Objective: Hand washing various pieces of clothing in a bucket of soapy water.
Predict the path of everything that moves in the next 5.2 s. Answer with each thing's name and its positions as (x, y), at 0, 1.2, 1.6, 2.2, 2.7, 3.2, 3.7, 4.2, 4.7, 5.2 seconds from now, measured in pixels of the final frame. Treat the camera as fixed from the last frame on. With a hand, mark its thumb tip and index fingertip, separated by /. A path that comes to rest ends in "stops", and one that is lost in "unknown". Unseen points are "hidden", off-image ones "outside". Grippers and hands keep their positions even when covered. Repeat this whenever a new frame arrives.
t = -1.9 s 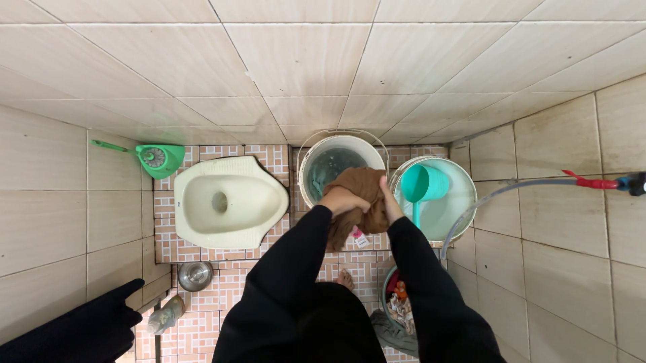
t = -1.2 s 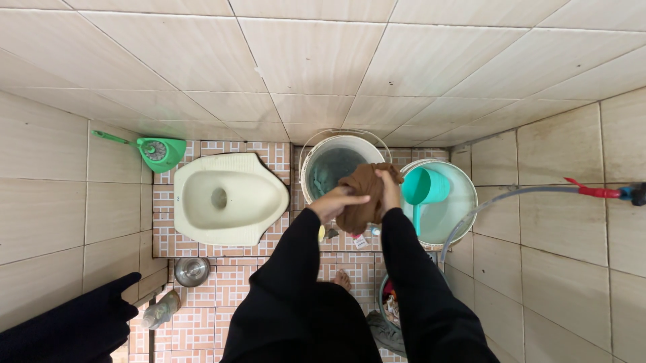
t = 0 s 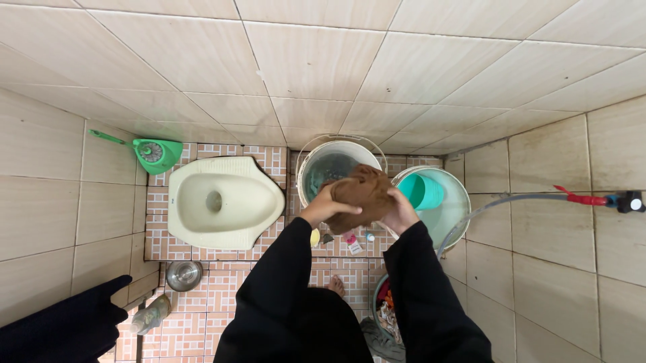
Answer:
brown cloth: (360, 198) (354, 198) (354, 192) (361, 191) (363, 191) (353, 188) (361, 187) (360, 180) (363, 204) (361, 206)
left hand: (359, 208)/(358, 182) (351, 169)/(350, 161) (357, 174)/(352, 166) (364, 168)/(358, 169) (362, 170)/(358, 171) (344, 166)/(346, 169) (356, 171)/(354, 172) (339, 156)/(343, 154) (336, 165)/(341, 163) (345, 170)/(346, 167)
right hand: (388, 187)/(368, 185) (362, 171)/(358, 166) (378, 171)/(356, 176) (372, 167)/(360, 166) (371, 171)/(358, 170) (359, 175)/(361, 166) (369, 173)/(357, 169) (398, 168)/(371, 161) (395, 181)/(363, 171) (375, 172)/(351, 165)

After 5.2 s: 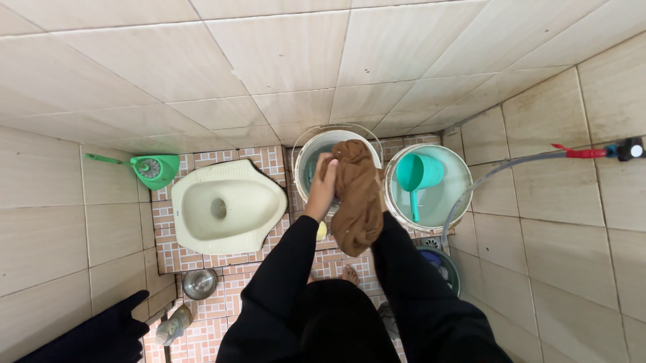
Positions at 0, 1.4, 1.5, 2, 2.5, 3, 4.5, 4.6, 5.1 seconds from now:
brown cloth: (356, 197) (407, 343) (407, 336) (414, 307) hidden hidden (424, 282) stops
light teal patterned cloth: (311, 171) (311, 171) (311, 171) (311, 171) (311, 171) (311, 171) (339, 200) (339, 198) (348, 178)
left hand: (336, 162)/(337, 159) (399, 290)/(397, 286) (396, 287)/(395, 283) (391, 282)/(391, 275) (325, 247)/(324, 241) (285, 227)/(287, 221) (308, 191)/(308, 188) (306, 190)/(305, 186) (347, 203)/(336, 178)
right hand: (368, 161)/(343, 157) (425, 340)/(416, 335) (423, 332)/(414, 330) (428, 311)/(439, 314) (350, 223)/(352, 215) (311, 200)/(310, 192) (367, 214)/(370, 202) (368, 210)/(371, 204) (351, 189)/(356, 189)

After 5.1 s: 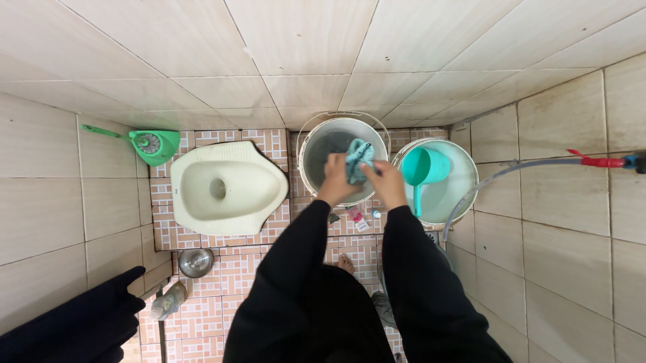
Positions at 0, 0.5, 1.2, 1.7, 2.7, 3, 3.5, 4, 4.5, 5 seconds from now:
light teal patterned cloth: (358, 160) (364, 156) (356, 183) (354, 181) (342, 189) (357, 185) (353, 177) (335, 197) (373, 250) (418, 307)
left hand: (357, 184)/(347, 157) (370, 161)/(363, 154) (382, 184)/(364, 166) (362, 179)/(355, 171) (341, 171)/(335, 175) (359, 170)/(352, 159) (362, 167)/(355, 170) (330, 177)/(328, 183) (384, 231)/(378, 221) (392, 271)/(390, 265)
right hand: (362, 168)/(368, 169) (391, 166)/(380, 162) (374, 176)/(352, 172) (358, 176)/(342, 179) (351, 178)/(354, 164) (364, 164)/(350, 166) (362, 170)/(349, 171) (342, 179)/(337, 185) (391, 244)/(381, 240) (418, 307)/(422, 315)

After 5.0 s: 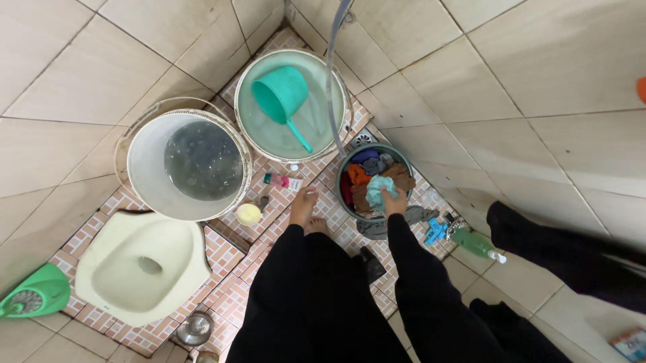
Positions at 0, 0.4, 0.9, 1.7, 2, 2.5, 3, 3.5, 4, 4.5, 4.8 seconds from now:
light teal patterned cloth: (380, 190) (328, 147) stops
small grey cloth: hidden hidden hidden (241, 158) (214, 167) (216, 162) (195, 163) (205, 177) (213, 169) (226, 183) (304, 193)
left hand: (316, 193)/(314, 188) (299, 194)/(297, 192) (254, 210)/(253, 210) (201, 226)/(200, 224) (213, 181)/(212, 177) (205, 171)/(209, 162) (180, 167)/(181, 163) (183, 189)/(172, 184) (188, 207)/(185, 202) (199, 204)/(196, 198) (225, 198)/(224, 191)
right hand: (380, 188)/(393, 189) (378, 195)/(386, 196) (255, 171)/(258, 166) (244, 163)/(244, 154) (213, 169)/(217, 164) (204, 146)/(205, 149) (172, 145)/(165, 167) (209, 177)/(213, 167) (207, 182)/(221, 173) (212, 182)/(221, 176) (295, 193)/(299, 186)

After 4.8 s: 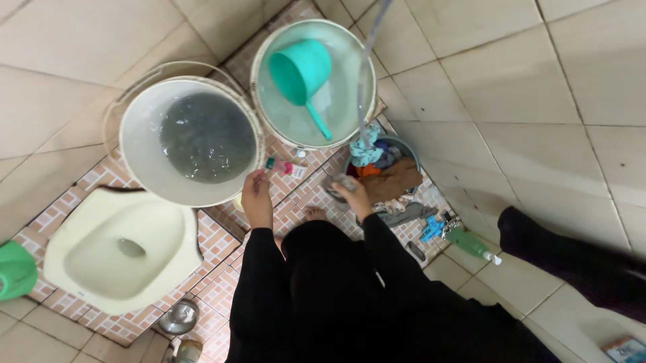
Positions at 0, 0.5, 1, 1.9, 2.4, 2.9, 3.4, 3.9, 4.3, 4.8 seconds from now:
light teal patterned cloth: (364, 148) (364, 148) (366, 137) (354, 148) (345, 158) stops
small grey cloth: (341, 186) (384, 175) hidden hidden hidden hidden hidden hidden hidden hidden
black cloth: hidden hidden hidden hidden hidden hidden (203, 98) (162, 108) (160, 102) (164, 101)
left hand: (264, 180)/(263, 171) (283, 185)/(281, 177) (304, 194)/(305, 189) (192, 124)/(190, 123) (135, 111)/(128, 104) (140, 109)/(139, 106) (143, 110)/(141, 104) (190, 110)/(158, 95) (151, 113)/(138, 98) (163, 121)/(140, 96)
right hand: (336, 184)/(337, 178) (384, 194)/(404, 181) (376, 149)/(380, 135) (345, 141)/(340, 135) (215, 84)/(206, 73) (250, 79)/(249, 63) (189, 85)/(196, 74) (121, 103)/(129, 98) (193, 72)/(178, 59) (164, 80)/(148, 74)

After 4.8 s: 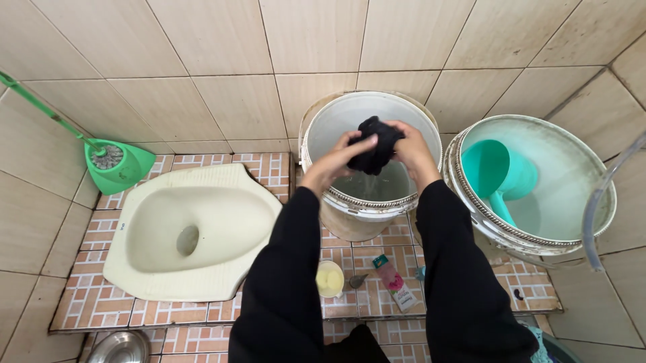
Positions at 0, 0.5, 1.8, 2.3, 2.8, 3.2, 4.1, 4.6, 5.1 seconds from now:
black cloth: (373, 145) (368, 148) (370, 136) (376, 140) (376, 164) (366, 142) (391, 136) (400, 178) outside
left hand: (371, 149)/(362, 129) (362, 127)/(370, 131) (385, 134)/(373, 126) (384, 129)/(375, 130) (388, 134)/(374, 129) (354, 111)/(354, 113) (398, 130)/(390, 132) (384, 141)/(389, 127) (401, 182)/(393, 175)
right hand: (388, 136)/(381, 125) (388, 130)/(381, 127) (379, 130)/(357, 138) (377, 130)/(358, 141) (380, 137)/(366, 145) (400, 124)/(371, 139) (389, 128)/(368, 133) (425, 167)/(410, 165) outside

